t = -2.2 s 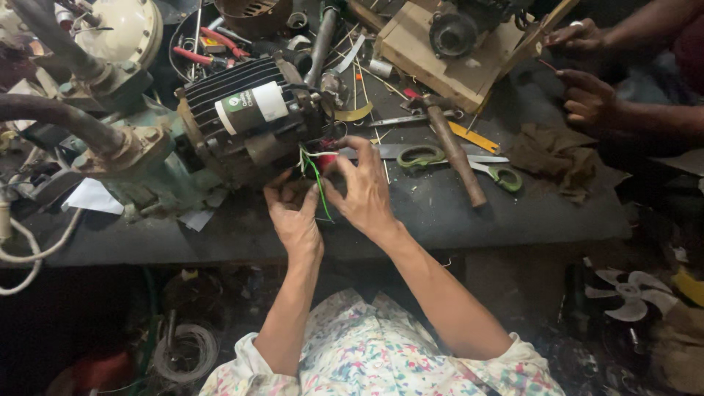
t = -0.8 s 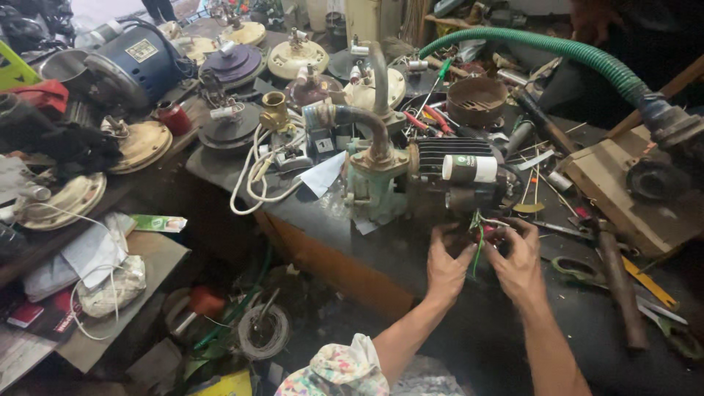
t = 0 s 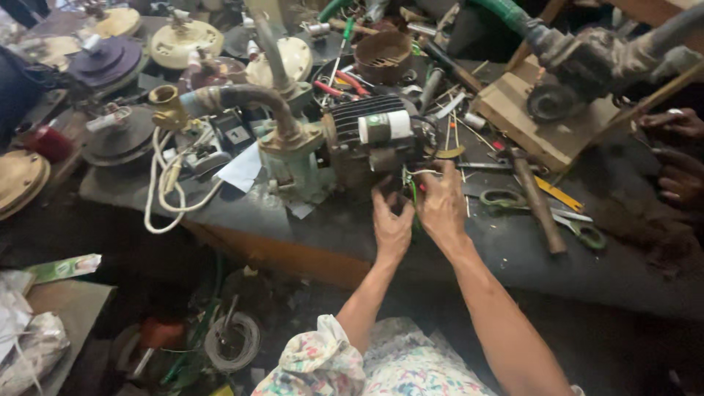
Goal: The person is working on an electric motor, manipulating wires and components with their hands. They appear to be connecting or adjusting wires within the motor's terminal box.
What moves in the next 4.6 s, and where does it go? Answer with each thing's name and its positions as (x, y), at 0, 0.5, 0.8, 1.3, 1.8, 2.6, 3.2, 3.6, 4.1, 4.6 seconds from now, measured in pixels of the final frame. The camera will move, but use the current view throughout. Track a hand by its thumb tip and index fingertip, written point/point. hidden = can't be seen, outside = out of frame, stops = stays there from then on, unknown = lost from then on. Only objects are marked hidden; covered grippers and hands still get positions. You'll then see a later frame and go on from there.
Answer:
green and white motor wires: (411, 178) (410, 177) (411, 178) (422, 188) (418, 181) stops
left hand: (410, 202)/(389, 177) (407, 200)/(392, 174) (408, 196)/(393, 173) (418, 205)/(400, 185) (420, 203)/(404, 176) (417, 198)/(393, 170) stops
right hand: (415, 188)/(417, 175) (425, 186)/(427, 178) (418, 195)/(426, 186) (428, 202)/(433, 191) (428, 203)/(437, 197) (424, 198)/(427, 189) (432, 195)/(439, 188) (430, 196)/(435, 187) stops

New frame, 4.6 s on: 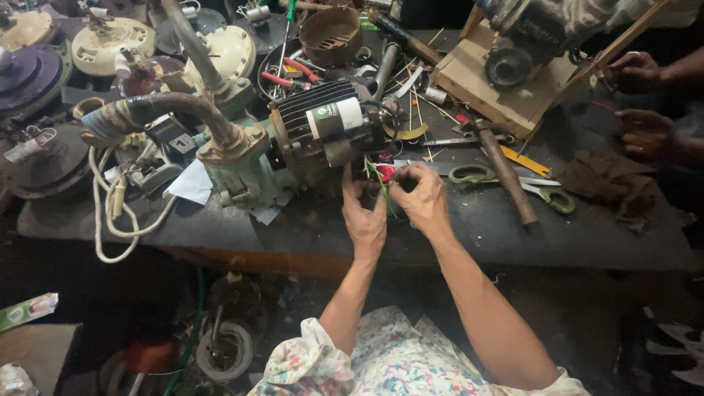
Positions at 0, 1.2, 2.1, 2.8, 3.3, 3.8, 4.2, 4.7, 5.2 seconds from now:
right hand: (392, 184)/(398, 180) (422, 190)/(424, 179) (386, 193)/(361, 160) (391, 194)/(368, 165) (391, 191)/(371, 167) (394, 190)/(382, 169) (389, 190)/(387, 168) (388, 189)/(394, 164) (402, 190)/(400, 170)

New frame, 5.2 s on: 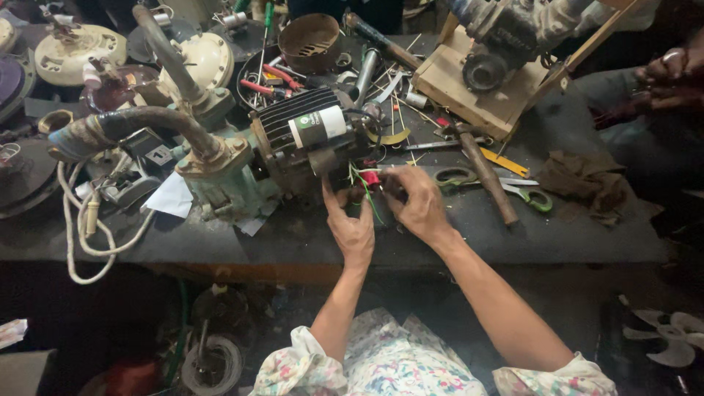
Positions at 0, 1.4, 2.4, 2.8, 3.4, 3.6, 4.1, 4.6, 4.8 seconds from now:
green and white motor wires: (359, 175) (358, 177) (380, 177) (379, 177) (378, 177) (378, 171) stops
left hand: (366, 196)/(323, 173) (360, 203)/(314, 183) (372, 172)/(373, 142) (367, 173)/(369, 138) (367, 171)/(368, 138) (368, 172)/(368, 138) (363, 173)/(367, 137) (370, 177)/(363, 140) (372, 177)/(365, 140)
right hand: (388, 196)/(385, 177) (380, 179)/(381, 169) (386, 171)/(386, 159) (376, 178)/(390, 158) (375, 185)/(383, 166) (378, 178)/(382, 165) (379, 173)/(382, 161) stops

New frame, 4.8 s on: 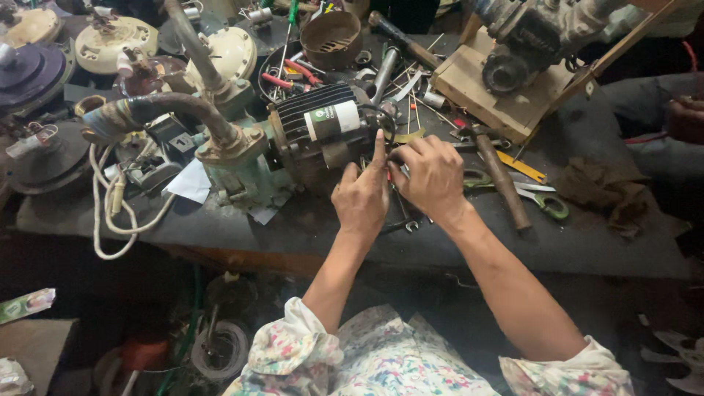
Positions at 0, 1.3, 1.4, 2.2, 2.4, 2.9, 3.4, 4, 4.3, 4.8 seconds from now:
left hand: (384, 171)/(379, 134) (380, 170)/(344, 127) (380, 171)/(346, 127) (381, 172)/(347, 128) (381, 172)/(348, 128) (381, 171)/(351, 128) stops

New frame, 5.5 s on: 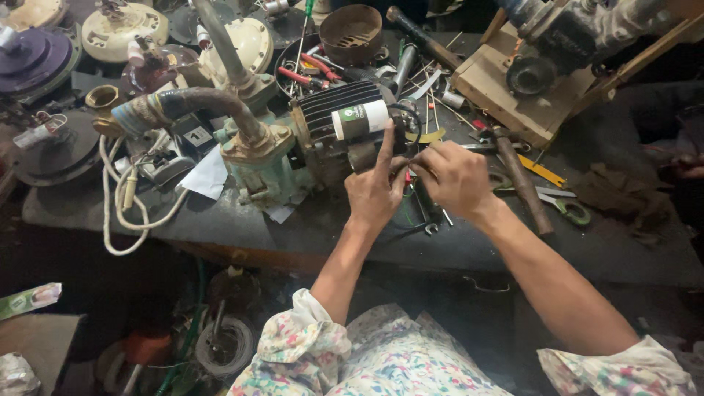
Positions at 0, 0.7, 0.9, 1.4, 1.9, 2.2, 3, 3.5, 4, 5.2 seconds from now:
green and white motor wires: (409, 164) (412, 165) (412, 164) (412, 164) (410, 165) (412, 165) (410, 165) (404, 165) (396, 169) (396, 166)
left hand: (406, 169)/(386, 123) (409, 169)/(388, 124) (408, 168)/(388, 124) (407, 169)/(387, 124) (408, 170)/(388, 125) (408, 171)/(392, 126) (407, 170)/(387, 124) (393, 181)/(385, 144) (375, 190)/(358, 158) (371, 190)/(345, 157)
right hand: (415, 166)/(420, 162) (419, 169)/(427, 158) (416, 169)/(422, 161) (423, 165)/(423, 166) (417, 171)/(420, 161) (417, 165)/(413, 172) (417, 171)/(417, 159) (420, 167)/(418, 156) (420, 165)/(415, 155) (449, 189)/(446, 179)

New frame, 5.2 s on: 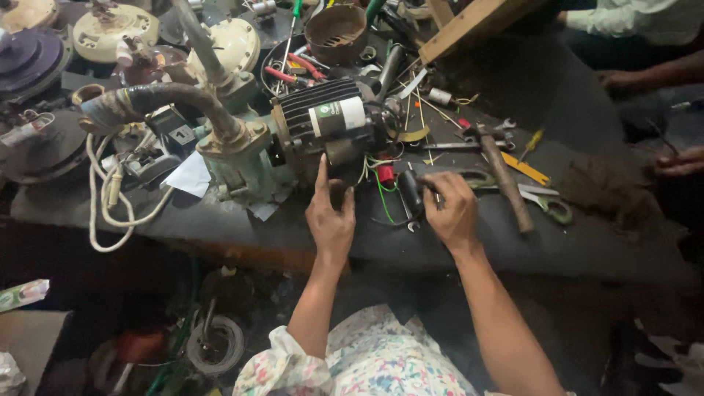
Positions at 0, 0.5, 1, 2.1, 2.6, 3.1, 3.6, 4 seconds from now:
left hand: (349, 189)/(321, 155) (348, 189)/(295, 147) (342, 184)/(286, 153) (354, 173)/(312, 144) (357, 186)/(320, 153) (364, 199)/(317, 171) (364, 205)/(317, 175) (363, 206)/(320, 176)
right hand: (428, 188)/(425, 177) (424, 186)/(423, 176) (425, 187)/(424, 176) (422, 187)/(420, 176) (397, 183)/(403, 161) (397, 196)/(399, 186) stops

